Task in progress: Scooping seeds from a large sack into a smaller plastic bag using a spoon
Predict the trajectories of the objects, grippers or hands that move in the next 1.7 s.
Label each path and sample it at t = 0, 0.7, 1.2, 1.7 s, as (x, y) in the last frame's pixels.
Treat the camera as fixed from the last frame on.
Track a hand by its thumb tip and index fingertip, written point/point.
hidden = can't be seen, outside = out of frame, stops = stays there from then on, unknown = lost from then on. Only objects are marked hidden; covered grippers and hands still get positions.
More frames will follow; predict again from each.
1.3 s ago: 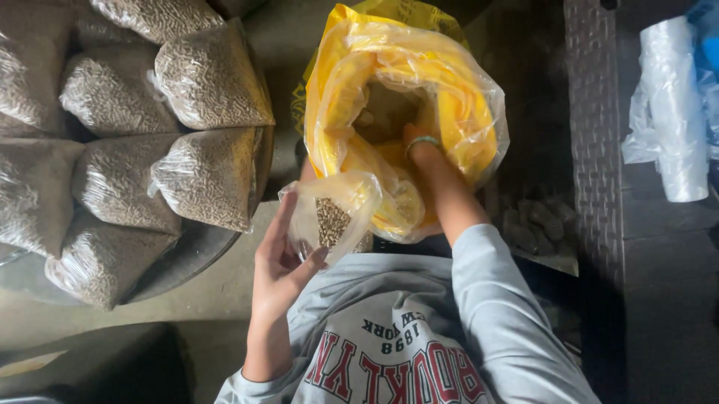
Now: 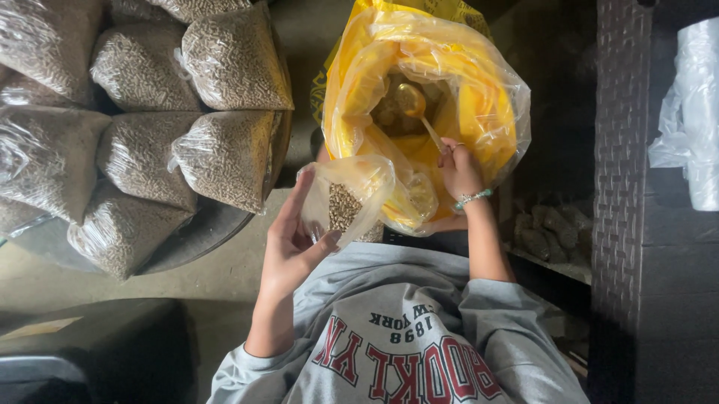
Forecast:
small clear plastic bag of seeds: (346, 202) (346, 201) (344, 205) (327, 216)
gold metal spoon: (425, 120) (407, 159) (421, 124) hidden
left hand: (337, 235)/(303, 172) (335, 229)/(300, 168) (335, 241)/(297, 174) (321, 252)/(284, 181)
right hand: (447, 151)/(442, 145) (451, 199)/(437, 182) (445, 139)/(441, 140) (412, 120)/(421, 110)

